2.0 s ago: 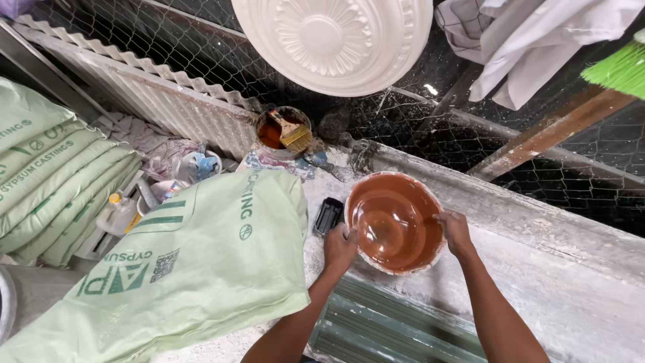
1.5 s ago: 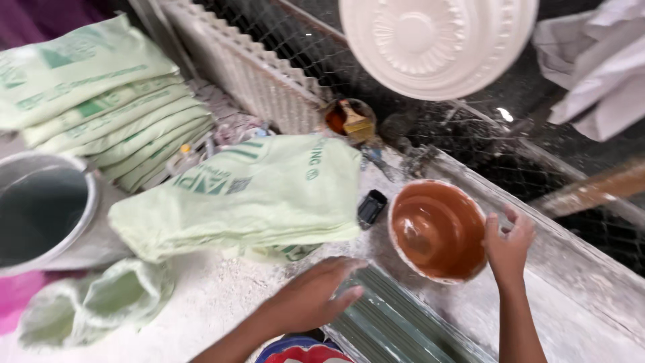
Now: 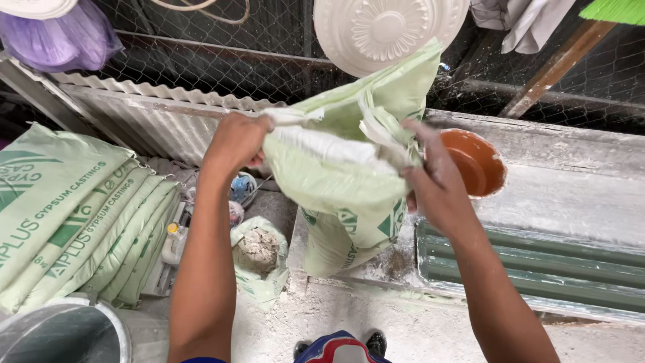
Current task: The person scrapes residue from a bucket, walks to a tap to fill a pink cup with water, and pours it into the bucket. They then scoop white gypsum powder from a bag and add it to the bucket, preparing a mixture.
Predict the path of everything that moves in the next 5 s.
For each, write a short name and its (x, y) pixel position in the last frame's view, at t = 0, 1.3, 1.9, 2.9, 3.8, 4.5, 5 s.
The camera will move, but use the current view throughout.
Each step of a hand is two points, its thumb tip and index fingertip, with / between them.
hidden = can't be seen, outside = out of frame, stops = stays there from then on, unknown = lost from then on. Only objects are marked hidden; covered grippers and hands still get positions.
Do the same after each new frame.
large light green gypsum powder sack: (348, 176) (337, 183) (351, 171) (360, 171) (370, 165) (367, 167) (370, 174)
left hand: (270, 123)/(268, 137) (282, 118)/(276, 127) (301, 176)/(306, 152) (292, 203)/(313, 163) (317, 186)/(309, 163) (317, 159)/(306, 160) (346, 127)/(342, 92)
right hand: (405, 169)/(401, 133) (364, 214)/(384, 175) (375, 191)/(364, 176) (394, 227)/(363, 213) (402, 213)/(402, 202) (421, 199)/(427, 191) (434, 138)/(451, 104)

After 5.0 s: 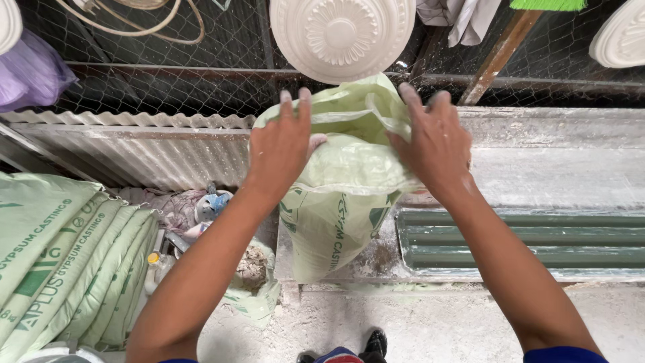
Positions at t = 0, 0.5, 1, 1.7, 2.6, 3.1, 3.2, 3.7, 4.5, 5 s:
large light green gypsum powder sack: (343, 173) (343, 178) (340, 182) (336, 180) (324, 188) (335, 186) (331, 183) (338, 189) (334, 192) (338, 182)
left hand: (311, 131)/(302, 97) (307, 96)/(306, 114) (347, 180)/(334, 143) (274, 256)/(280, 238) (269, 223)/(275, 206) (349, 232)/(321, 225) (347, 223)/(328, 212) (312, 260)/(300, 242) (271, 209)/(256, 209) (297, 174)/(261, 174)
right hand: (396, 131)/(406, 97) (393, 116)/(380, 123) (352, 123)/(357, 119) (356, 77)/(357, 82) (324, 87)/(322, 97) (362, 142)/(357, 138) (360, 140)/(354, 139) (371, 117)/(359, 118) (326, 109)/(334, 112) (343, 187)/(332, 186)

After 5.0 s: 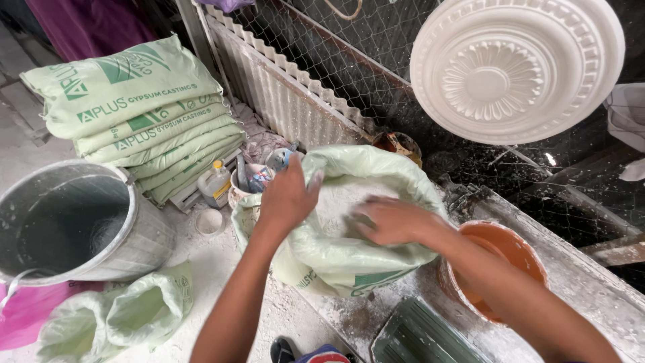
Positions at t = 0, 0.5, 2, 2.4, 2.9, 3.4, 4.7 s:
orange plastic bucket: (494, 270) (494, 270) (494, 270) (494, 270) (494, 270) (494, 270) (465, 276)
left hand: (319, 183)/(293, 160) (309, 221)/(279, 187) (313, 225)/(286, 183) (316, 228)/(287, 184) (294, 258)/(267, 229) (329, 286)/(302, 268) (421, 288)/(416, 284)
right hand: (354, 227)/(351, 218) (335, 220)/(344, 209) (329, 231)/(350, 234) (369, 223)/(358, 227) (365, 201)/(339, 205) (346, 196)/(322, 201) (361, 196)/(345, 197)

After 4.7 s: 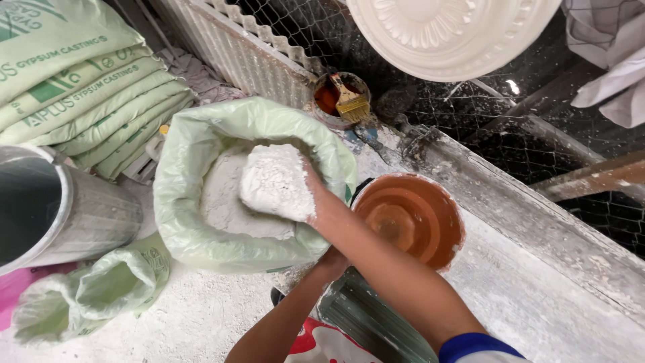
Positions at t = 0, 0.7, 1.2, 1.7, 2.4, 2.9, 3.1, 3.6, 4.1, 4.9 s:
left hand: (365, 241)/(364, 236) (231, 269)/(235, 236) (237, 216)/(234, 195) (364, 260)/(355, 240) (336, 272)/(330, 261) (334, 289)/(326, 285) (333, 294)/(327, 285) (189, 187)/(159, 146) (185, 186)/(175, 144) (197, 190)/(172, 154)
right hand: (274, 154)/(254, 158) (276, 154)/(262, 156) (298, 157)/(284, 159) (431, 185)/(411, 187) (407, 207)/(413, 210) (406, 208)/(414, 213) (390, 200)/(395, 195) (244, 172)/(263, 175) (265, 189)/(264, 202) (243, 188)/(232, 184)

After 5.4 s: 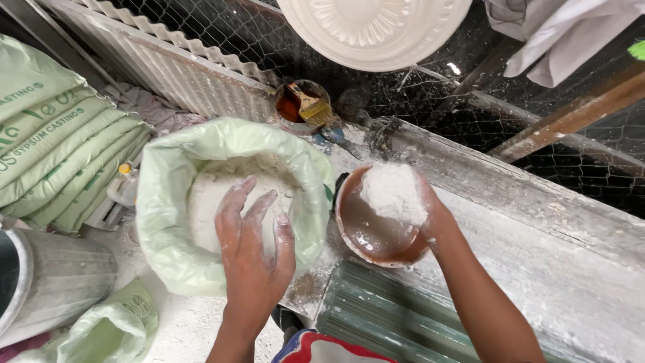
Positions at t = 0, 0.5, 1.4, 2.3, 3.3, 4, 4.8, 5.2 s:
left hand: (282, 227)/(271, 195) (327, 245)/(325, 221) (192, 253)/(168, 223) (184, 240)/(165, 214) (265, 226)/(250, 206) (194, 231)/(160, 209) (169, 247)/(150, 217) (177, 241)/(156, 211)
right hand: (396, 169)/(380, 168) (393, 198)/(391, 190) (224, 215)/(251, 212) (266, 192)/(247, 198) (392, 183)/(379, 182) (338, 183)/(334, 173) (259, 224)/(272, 217) (263, 216)/(269, 209)

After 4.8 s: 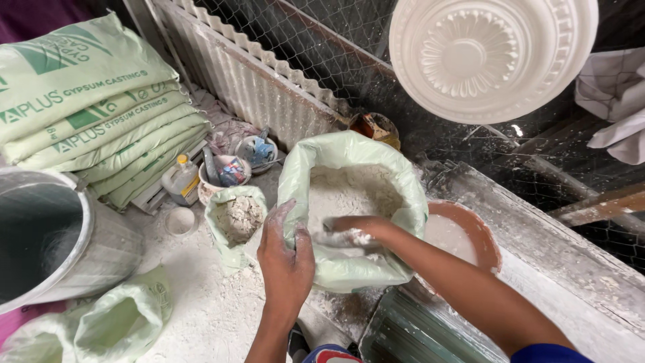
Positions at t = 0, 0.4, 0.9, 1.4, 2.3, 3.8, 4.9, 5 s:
large light green gypsum powder sack: (351, 211) (350, 210) (353, 212) (355, 211) (374, 204) (357, 212) stops
left hand: (299, 232)/(292, 202) (305, 229)/(297, 198) (313, 229)/(306, 200) (321, 223)/(302, 193) (365, 231)/(353, 204) (312, 230)/(310, 199) (335, 219)/(323, 190) (350, 220)/(341, 191)
right hand: (329, 234)/(336, 231) (323, 229)/(326, 224) (351, 218)/(338, 225) (346, 193)/(330, 196) (464, 197)/(448, 191) (311, 235)/(312, 231) (355, 198)/(340, 195) (371, 197)/(357, 191)

